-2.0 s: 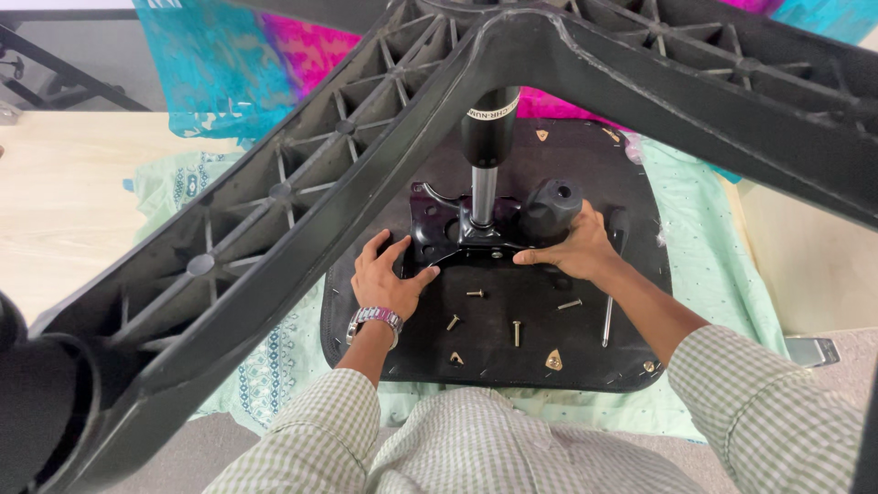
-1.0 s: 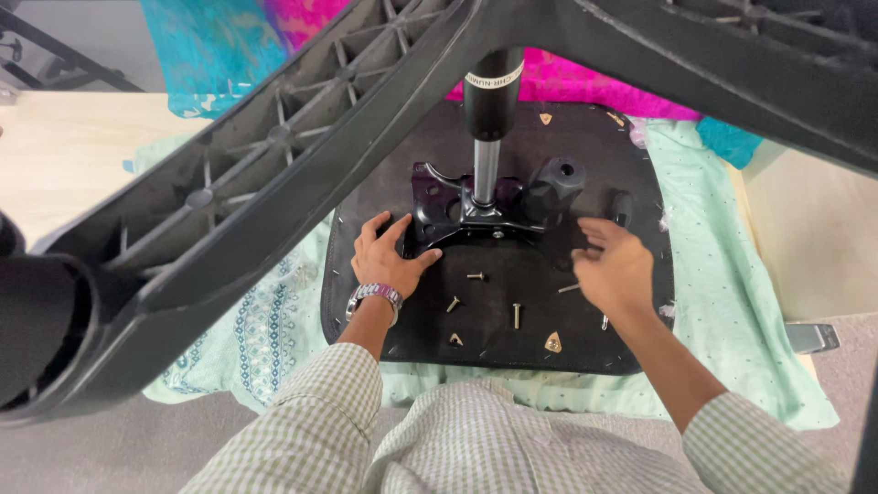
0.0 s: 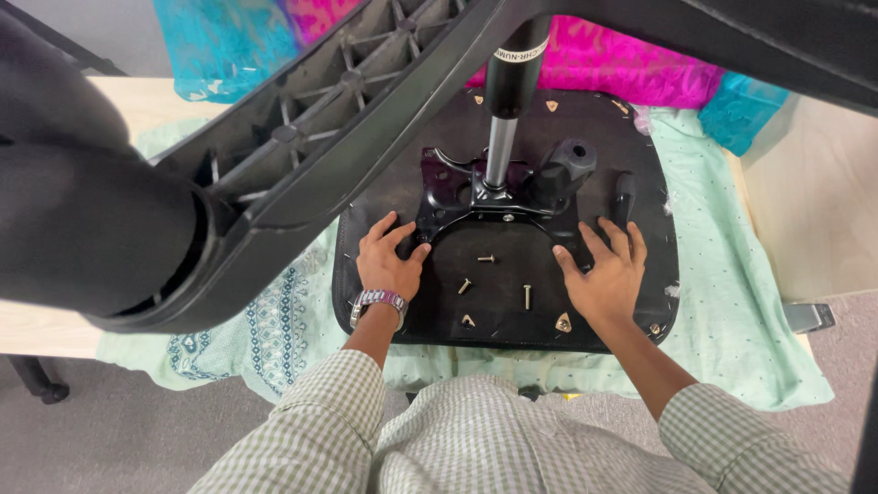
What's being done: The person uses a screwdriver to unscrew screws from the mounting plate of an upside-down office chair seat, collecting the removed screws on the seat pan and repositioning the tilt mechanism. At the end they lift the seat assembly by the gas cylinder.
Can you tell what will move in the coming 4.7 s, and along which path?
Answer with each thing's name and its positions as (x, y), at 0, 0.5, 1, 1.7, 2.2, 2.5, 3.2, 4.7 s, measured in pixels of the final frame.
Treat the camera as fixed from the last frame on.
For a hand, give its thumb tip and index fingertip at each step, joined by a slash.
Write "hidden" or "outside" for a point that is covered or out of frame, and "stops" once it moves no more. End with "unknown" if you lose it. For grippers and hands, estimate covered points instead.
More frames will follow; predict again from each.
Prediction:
black-handled screwdriver: (621, 209) (621, 209) (621, 209) (621, 209) (621, 209) (621, 209) (606, 222) (649, 246)
left hand: (425, 248)/(413, 227) (425, 249)/(411, 227) (427, 249)/(413, 226) (428, 246)/(413, 225) (427, 244)/(413, 223) (406, 261)/(403, 242) (538, 297)/(514, 243) (567, 315)/(563, 306)
right hand: (559, 252)/(581, 228) (558, 251)/(581, 227) (560, 250)/(581, 224) (560, 248)/(581, 224) (560, 244)/(582, 219) (619, 236)/(615, 229) (585, 203)/(630, 202) (611, 284)/(650, 240)

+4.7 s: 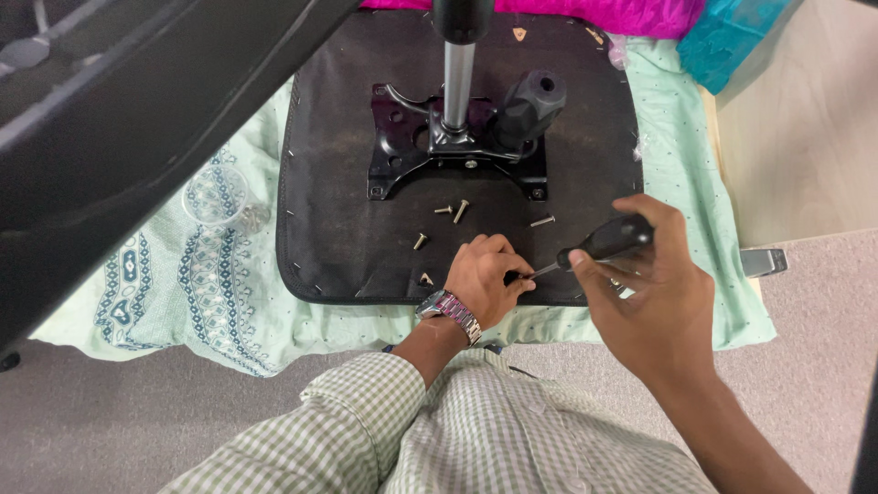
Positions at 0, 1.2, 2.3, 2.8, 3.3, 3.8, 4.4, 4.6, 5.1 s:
black-handled screwdriver: (593, 247) (596, 286) (574, 247) (590, 247) (588, 252) (563, 265) (591, 248) (585, 248) (601, 239)
small screw: (527, 277) hidden hidden (538, 286) (537, 286) hidden hidden hidden (548, 285)
left hand: (532, 284)/(528, 275) (535, 289)/(514, 283) (538, 298)/(516, 288) (533, 291)/(532, 282) (540, 293)/(520, 284) (530, 290)/(528, 282) (543, 298)/(534, 288) (546, 298)/(522, 288) (534, 297)/(537, 291)
right hand: (575, 256)/(620, 206) (588, 265)/(605, 254) (570, 262)/(579, 222) (584, 263)/(581, 223) (586, 257)/(591, 228) (564, 260)/(578, 232) (570, 250)/(584, 216) (581, 265)/(580, 219) (611, 247)/(597, 207)

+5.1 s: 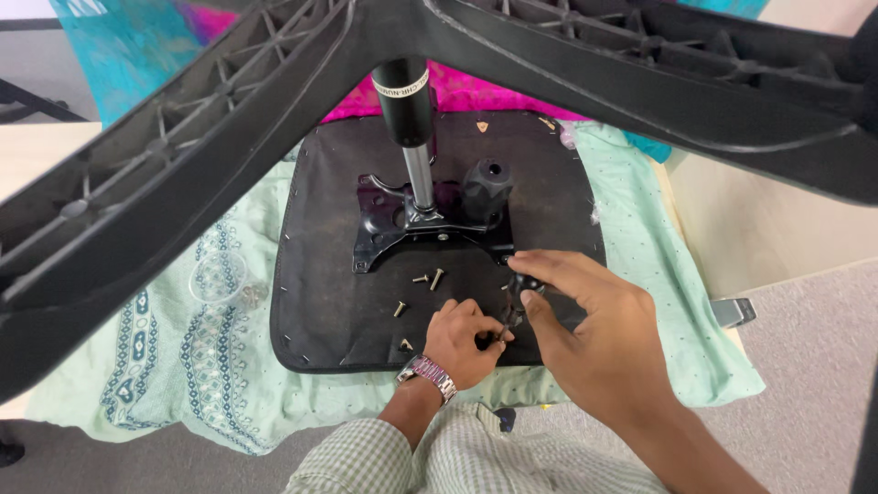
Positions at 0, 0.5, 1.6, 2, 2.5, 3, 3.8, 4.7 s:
black-handled screwdriver: (521, 291) (515, 295) (517, 301) (504, 296) (494, 295) (493, 298) (498, 296) (503, 301)
left hand: (502, 345)/(504, 339) (509, 353)/(483, 346) (509, 350)/(501, 338) (505, 350)/(500, 339) (501, 345)/(495, 338) (506, 339)/(486, 338) (503, 352)/(487, 340) (501, 344)/(496, 336)
right hand: (530, 298)/(517, 264) (515, 303)/(508, 267) (500, 297)/(525, 284) (500, 305)/(502, 269) (491, 312)/(492, 279) (476, 317)/(488, 280) (508, 316)/(498, 278) (517, 315)/(497, 282)

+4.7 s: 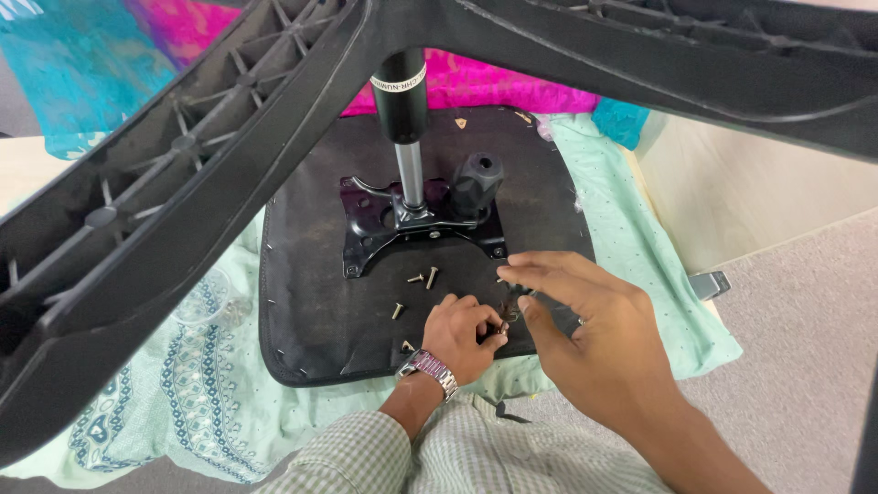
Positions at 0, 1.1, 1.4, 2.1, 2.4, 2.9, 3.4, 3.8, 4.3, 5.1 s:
right hand: (532, 307)/(510, 277) (499, 301)/(506, 272) (515, 299)/(508, 269) (494, 315)/(495, 285) (522, 302)/(506, 268) (517, 307)/(505, 270) (526, 302)/(507, 267) (516, 303)/(505, 261) (506, 299)/(499, 268) (498, 300)/(500, 266)

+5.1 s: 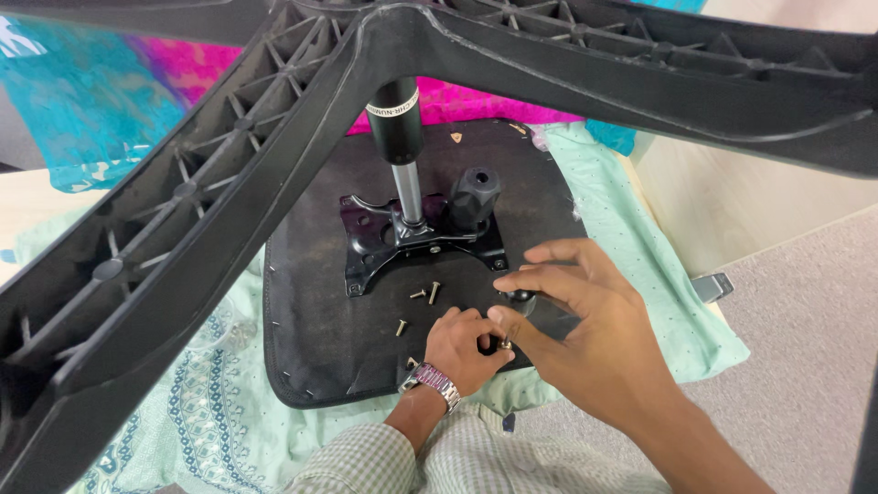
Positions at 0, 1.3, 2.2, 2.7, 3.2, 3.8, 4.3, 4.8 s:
right hand: (498, 314)/(499, 279) (532, 308)/(518, 275) (519, 301)/(519, 272) (501, 319)/(507, 291) (504, 321)/(506, 288) (515, 309)/(508, 288) (519, 314)/(506, 277) (521, 314)/(506, 275)

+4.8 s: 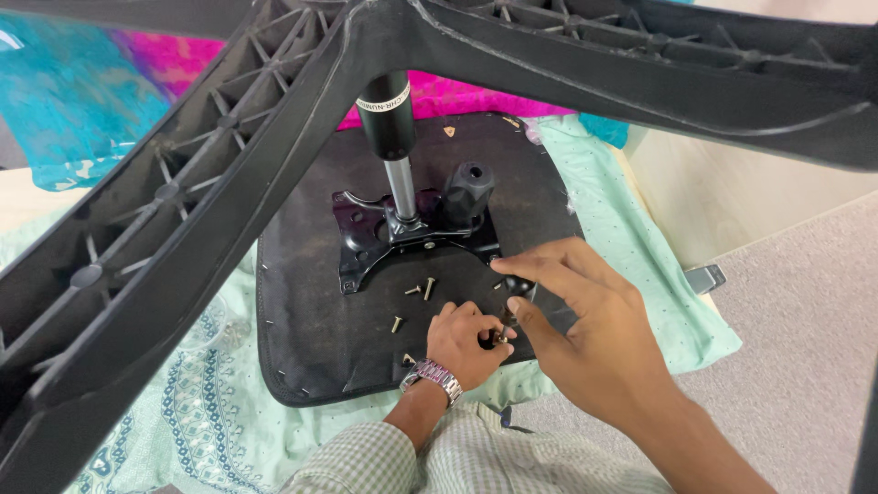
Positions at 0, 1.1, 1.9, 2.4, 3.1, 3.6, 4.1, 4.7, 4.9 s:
black-handled screwdriver: (517, 292) (509, 295) (514, 292) (515, 300) (512, 302) (513, 299) (512, 299) (610, 269) (622, 286)
left hand: (509, 350)/(504, 340) (513, 349)/(493, 341) (513, 351)/(491, 342) (509, 350)/(496, 341) (506, 351)/(490, 343) (513, 349)/(489, 342) (509, 344)/(478, 344) (473, 311)/(472, 308) (475, 311)/(472, 298)
right hand: (518, 309)/(502, 270) (519, 306)/(495, 272) (511, 305)/(498, 267) (510, 318)/(498, 287) (500, 323)/(496, 280) (497, 319)/(497, 277) (510, 308)/(513, 266) (635, 266)/(643, 232) (648, 283)/(665, 252)

